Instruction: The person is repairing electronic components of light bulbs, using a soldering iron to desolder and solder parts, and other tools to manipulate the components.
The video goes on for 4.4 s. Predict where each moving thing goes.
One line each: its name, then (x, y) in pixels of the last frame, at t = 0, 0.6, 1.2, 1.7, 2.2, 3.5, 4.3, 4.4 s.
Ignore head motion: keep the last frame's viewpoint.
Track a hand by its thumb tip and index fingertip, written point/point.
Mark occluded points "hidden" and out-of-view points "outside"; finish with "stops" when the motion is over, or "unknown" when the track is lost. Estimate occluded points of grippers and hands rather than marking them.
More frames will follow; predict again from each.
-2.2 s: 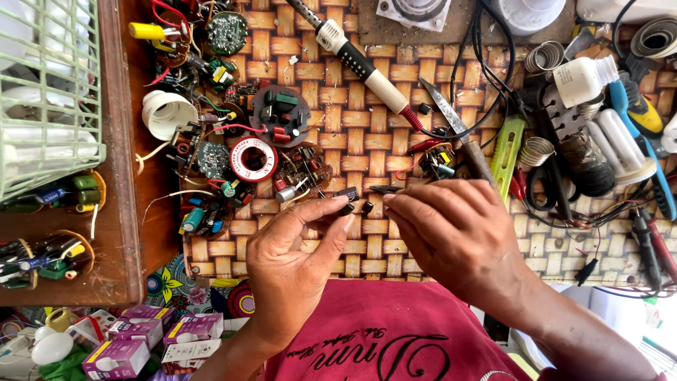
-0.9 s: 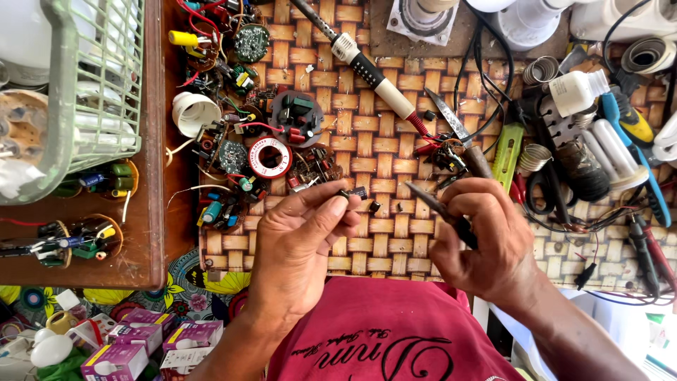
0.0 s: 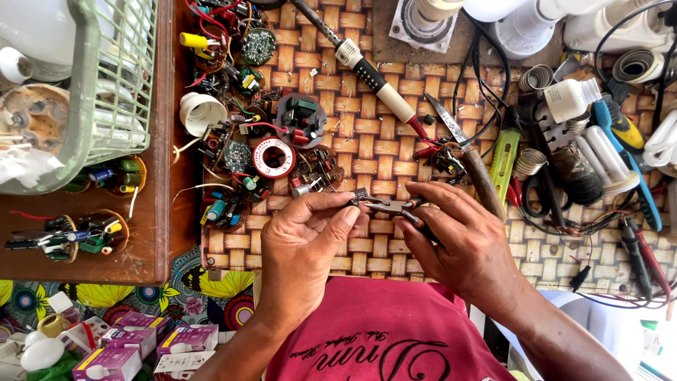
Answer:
small black-handled pliers: (405, 211) (400, 212) (411, 219) (408, 222) (410, 229) (388, 187) stops
wooden-handled knife: (467, 148) (467, 148) (467, 148) (467, 148) (467, 148) (563, 192) (410, 215) (400, 232)
tiny black transistor: (354, 201) (356, 203) (370, 211) (371, 227) (375, 230) (377, 190) (377, 219) hidden
left hand: (353, 215)/(349, 201) (358, 217)/(353, 202) (361, 221)/(363, 208) (365, 232)/(371, 226) (368, 236)/(374, 229) (378, 202)/(377, 179) (379, 228)/(379, 214) (384, 239)/(383, 217)
right hand: (399, 221)/(411, 217) (392, 219)/(409, 219) (404, 228)/(417, 233) (407, 231)/(417, 227) (413, 236)/(421, 230) (563, 217)/(573, 197) (433, 218)/(414, 199) (410, 235)/(396, 211)

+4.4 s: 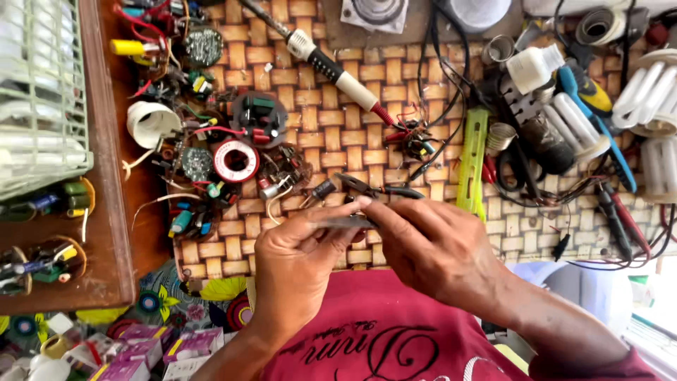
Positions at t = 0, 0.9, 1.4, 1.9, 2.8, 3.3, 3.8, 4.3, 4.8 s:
wooden-handled knife: (370, 223) (363, 202) (345, 202) (343, 201) (344, 206) (344, 205) (356, 200) (350, 206) (345, 201)
left hand: (357, 231)/(355, 208) (344, 214)/(343, 199) (339, 211)/(337, 197) (334, 210)/(333, 199) (337, 215)/(336, 202) (337, 216)/(339, 200) (337, 214)/(341, 202) (334, 215)/(338, 188) (330, 213)/(337, 200)
right hand: (382, 225)/(364, 202) (371, 211)/(355, 177) (355, 208)/(337, 175) (349, 212)/(332, 176) (355, 205)/(335, 175) (358, 205)/(335, 175) (365, 204)/(340, 177) (358, 208)/(338, 176) (352, 208)/(331, 172)

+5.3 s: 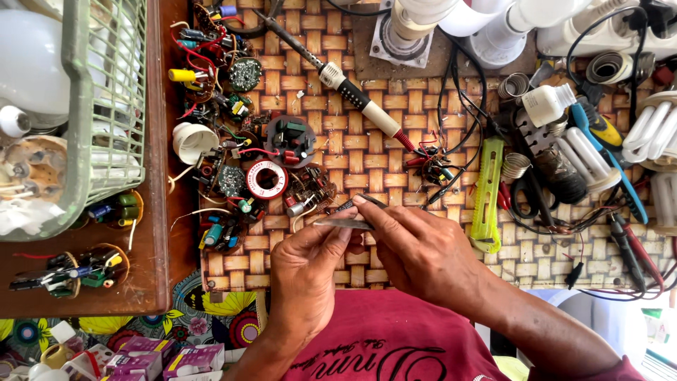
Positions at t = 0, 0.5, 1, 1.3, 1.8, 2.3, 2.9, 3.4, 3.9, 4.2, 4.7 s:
wooden-handled knife: (371, 225) (375, 230) (372, 228) (374, 228) (369, 223) (371, 230) (369, 233) (389, 219) (387, 220) (383, 216) (370, 224)
left hand: (346, 230)/(355, 217) (353, 235)/(357, 216) (348, 237)/(360, 222) (353, 237)/(360, 219) (351, 232)/(362, 225) (348, 237)/(350, 215) (348, 240)/(352, 223) (348, 239)/(349, 219) (350, 237)/(354, 218) (353, 243)/(357, 224) (348, 237)/(350, 220)
right hand: (383, 236)/(360, 200) (380, 235)/(361, 199) (378, 231)/(359, 199) (383, 232)/(360, 199) (378, 232)/(356, 198) (382, 238)/(358, 202) (374, 242)/(355, 206) (390, 228)/(375, 192) (390, 230)/(374, 197) (390, 225)/(372, 191) (375, 233)/(360, 197)

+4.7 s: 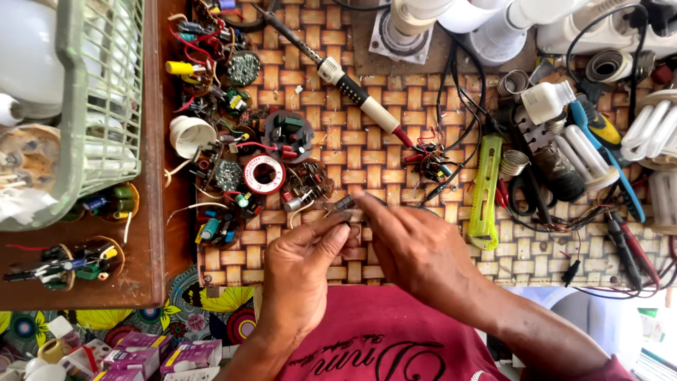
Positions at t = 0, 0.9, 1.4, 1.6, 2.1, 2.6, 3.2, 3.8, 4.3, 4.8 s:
wooden-handled knife: (368, 219) (370, 215) (381, 214) (372, 216) (377, 213) (368, 229) (374, 215) (371, 234) (386, 208) (376, 229)
right hand: (373, 229)/(358, 192) (378, 226)/(362, 189) (387, 220)/(371, 183) (380, 225)/(365, 187) (383, 223)/(371, 187) (378, 240)/(359, 202) (381, 224)/(366, 187) (376, 237)/(357, 205) (386, 214)/(373, 184) (385, 239)/(367, 203)

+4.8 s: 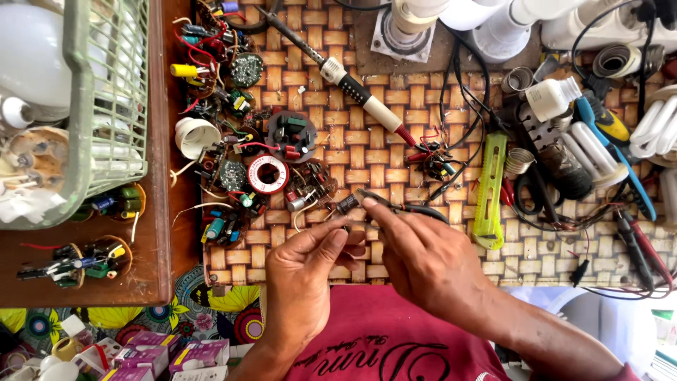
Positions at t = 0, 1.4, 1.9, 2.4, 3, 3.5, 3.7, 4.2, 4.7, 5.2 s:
wooden-handled knife: (378, 225) (370, 227) (404, 195) (421, 166) stops
tiny black transistor: (346, 228) (351, 228) (350, 224) (374, 216) (449, 187) (441, 192) (437, 194) (428, 198) (406, 205) (403, 207)
small round circuit board with teal capacitor and wires: (439, 163) (439, 163) (439, 163) (439, 163) (439, 163) (438, 159) (444, 160) (391, 198) (377, 215) (378, 219)
lime-green utility cutter: (491, 190) (491, 190) (491, 190) (491, 190) (491, 190) (491, 190) (485, 183) (489, 165) stops
left hand: (342, 234)/(350, 216) (348, 235)/(350, 223) (346, 235)/(350, 222) (366, 224)/(367, 210) (414, 197)/(422, 189) (446, 172)/(430, 140) (449, 173)/(443, 137) (404, 226)/(382, 178) (366, 230)/(360, 203) (371, 235)/(364, 206)
right hand: (387, 235)/(368, 199) (377, 235)/(360, 200) (410, 207)/(397, 166) (385, 238)/(386, 205) (455, 194)/(457, 183) (462, 160)/(473, 145) (471, 160)/(474, 150) (430, 205)/(437, 197) (414, 213)/(416, 203) (403, 217)/(414, 210)

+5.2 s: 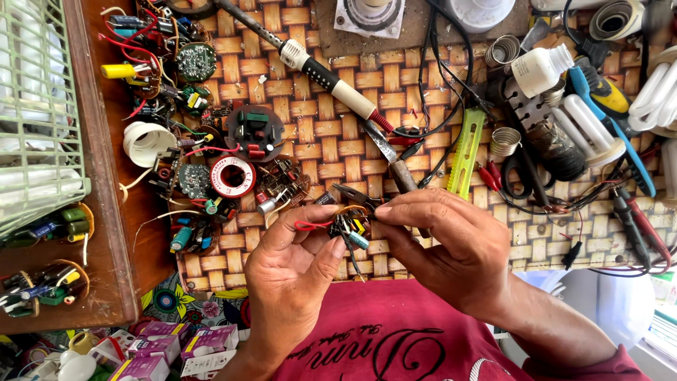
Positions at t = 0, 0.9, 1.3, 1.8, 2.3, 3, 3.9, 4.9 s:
tiny black transistor: (372, 215) (363, 221) (360, 224) (359, 224) (358, 225) (362, 232) (375, 252) hidden
small round circuit board with teal capacitor and wires: (350, 225) (348, 229) (349, 230) (350, 234) (352, 235) (356, 240) (366, 263) (362, 245)
left hand: (342, 245)/(333, 213) (342, 251)/(326, 220) (340, 251)/(330, 218) (345, 255)/(335, 211) (335, 246)/(335, 223) (344, 255)/(342, 233) (367, 296)/(364, 231) (362, 258)/(339, 239)
right hand: (373, 226)/(384, 218) (375, 230)/(371, 224) (375, 237)/(370, 227) (370, 242)/(368, 226) (372, 239)/(368, 227) (380, 241)/(372, 231) (388, 267)/(386, 251) (359, 296)/(378, 270)

